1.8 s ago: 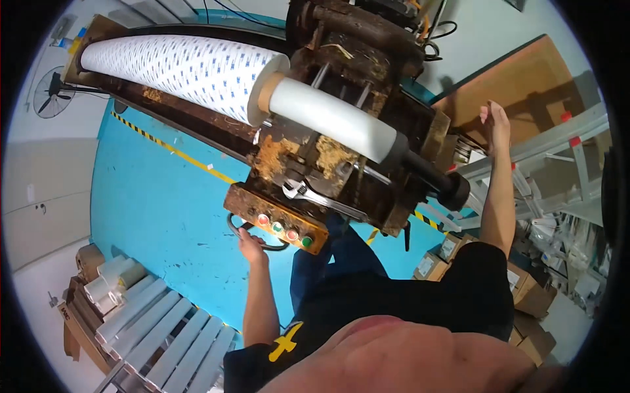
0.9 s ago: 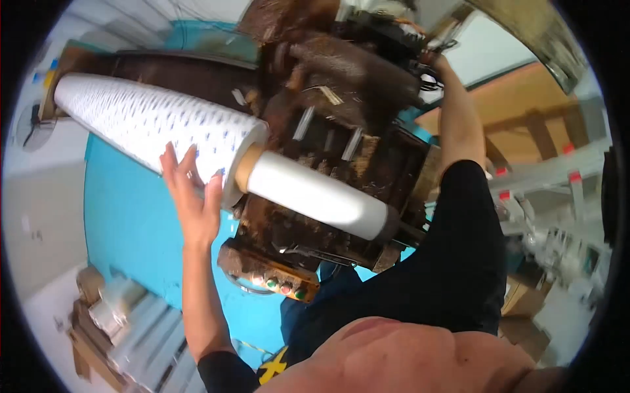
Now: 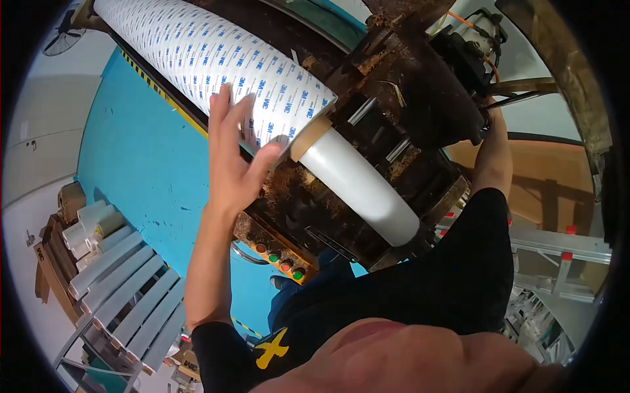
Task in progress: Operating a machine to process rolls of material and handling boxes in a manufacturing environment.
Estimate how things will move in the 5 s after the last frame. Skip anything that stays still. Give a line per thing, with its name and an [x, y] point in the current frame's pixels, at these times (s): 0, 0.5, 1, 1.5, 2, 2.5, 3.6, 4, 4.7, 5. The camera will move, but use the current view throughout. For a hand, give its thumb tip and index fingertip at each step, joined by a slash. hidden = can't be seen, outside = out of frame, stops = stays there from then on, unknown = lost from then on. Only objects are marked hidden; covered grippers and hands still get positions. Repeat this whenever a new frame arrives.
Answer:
metal handwheel: [252, 252] [246, 244] [245, 240] [246, 241] [247, 242] [246, 239] [246, 233] [252, 245] stops
left hand: [265, 148]/[236, 115] [232, 233]/[227, 239] [241, 243]/[236, 248] [243, 243]/[236, 246] [244, 244]/[236, 246] [244, 244]/[235, 247] [246, 244]/[235, 246] [224, 237]/[211, 236] [292, 123]/[273, 97] [228, 168]/[205, 153]

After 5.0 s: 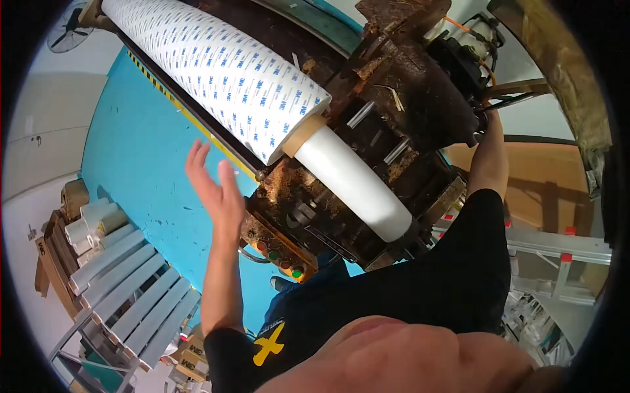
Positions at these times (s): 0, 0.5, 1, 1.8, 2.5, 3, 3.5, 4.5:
metal handwheel: [256, 250] [247, 242] stops
left hand: [231, 165]/[210, 151] [231, 227]/[232, 236] [240, 239]/[240, 246] [243, 240]/[241, 245] [245, 243]/[239, 242] [245, 244]/[239, 243] [244, 244]/[238, 243] [234, 234]/[234, 243]

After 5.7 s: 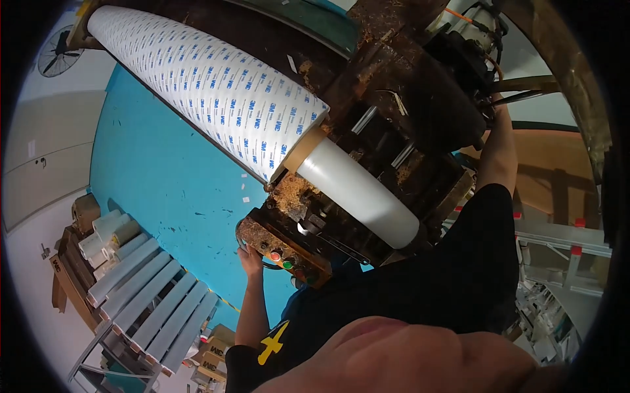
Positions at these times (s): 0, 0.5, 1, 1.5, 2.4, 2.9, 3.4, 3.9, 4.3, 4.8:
left hand: [248, 243]/[247, 248] [249, 242]/[248, 247] [249, 242]/[247, 248] [249, 242]/[245, 246] [262, 141]/[252, 121] [281, 144]/[260, 116] [283, 152]/[260, 116] [213, 201]/[191, 187] [238, 247]/[229, 245] [250, 251]/[238, 247]
right hand: [479, 78]/[488, 61] [478, 78]/[487, 62] [478, 80]/[487, 65] [479, 79]/[486, 64] [476, 87]/[483, 74] [472, 83]/[478, 71] [473, 80]/[479, 69] [477, 82]/[482, 71] stops

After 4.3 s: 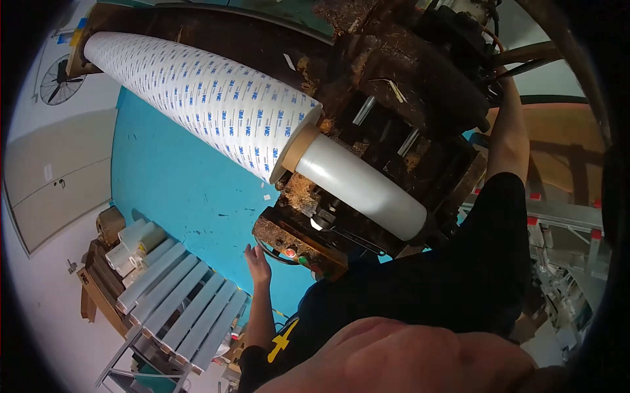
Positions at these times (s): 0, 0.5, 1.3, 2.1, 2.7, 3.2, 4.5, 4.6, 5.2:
large white roll with blue 3M print: [207, 95] [207, 95] [207, 95] [207, 95] [206, 88] [209, 89] [191, 72] stops
left hand: [257, 246]/[248, 244] [268, 248]/[257, 246] [269, 249]/[259, 245] [267, 248]/[256, 245] [276, 150]/[258, 133] [276, 150]/[259, 133] [262, 243]/[264, 250] stops
right hand: [482, 59]/[485, 48] [482, 59]/[485, 49] [484, 64]/[487, 56] [486, 66]/[489, 59] [484, 56]/[485, 50] [485, 62]/[486, 57] [492, 68]/[488, 69] [491, 67]/[487, 68] [492, 55]/[485, 59]

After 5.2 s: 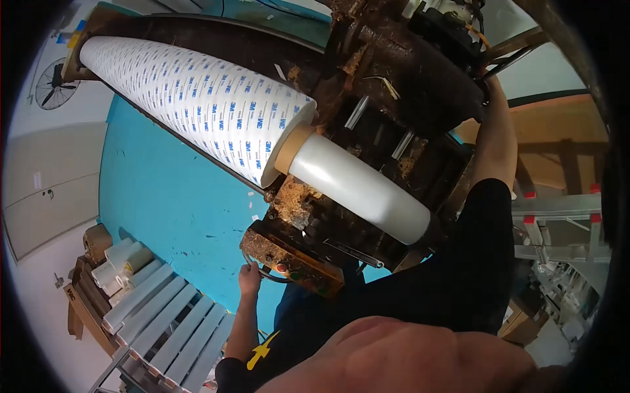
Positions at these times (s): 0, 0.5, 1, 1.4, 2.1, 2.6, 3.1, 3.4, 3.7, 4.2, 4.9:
silver adjustable wrench: [345, 251] [345, 251] [345, 251] [345, 251] [341, 240] [343, 247] [360, 264] [366, 260] [371, 259] [376, 265] [399, 249]
metal handwheel: [269, 265] [269, 266] [271, 260] [275, 253] stops
left hand: [254, 262]/[256, 271] [257, 264]/[256, 270] [254, 253]/[257, 261] [267, 258]/[264, 254] [240, 241]/[243, 244] [256, 240]/[258, 245] [254, 238]/[257, 245] [251, 239]/[255, 246] [252, 238]/[255, 246] [250, 235]/[252, 244] [243, 236]/[249, 243]
right hand: [478, 58]/[471, 63] [476, 61]/[470, 66] [521, 95]/[517, 94] [477, 270]/[473, 246] [378, 258]/[380, 243] [373, 263]/[377, 256] [370, 276]/[379, 278] [375, 272]/[383, 276] [374, 273]/[381, 277] [369, 281]/[374, 282] [397, 257]/[406, 253]

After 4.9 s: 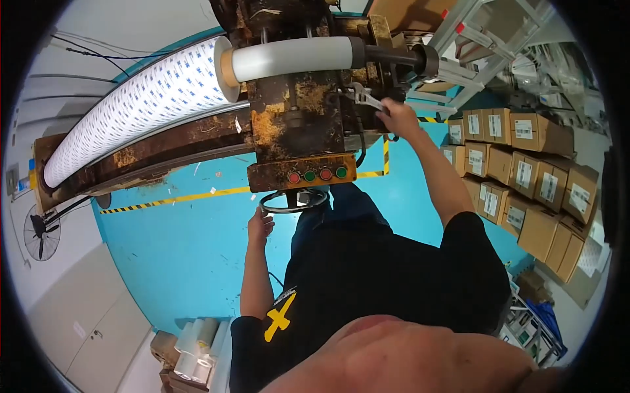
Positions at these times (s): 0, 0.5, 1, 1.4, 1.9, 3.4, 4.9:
silver adjustable wrench: [370, 100] [357, 95] [362, 97] [350, 114] [353, 115] [351, 99] [346, 109]
left hand: [258, 207]/[268, 213] [254, 214]/[262, 219] [251, 218]/[258, 223] [250, 220]/[256, 224] [252, 222]/[257, 226] [258, 232]/[260, 236] [258, 231]/[260, 236]
right hand: [379, 115]/[384, 108] [374, 99]/[371, 90] [374, 106]/[376, 95] [353, 128]/[359, 118] [355, 131]/[364, 126] [357, 106]/[357, 94] [350, 122]/[359, 118]

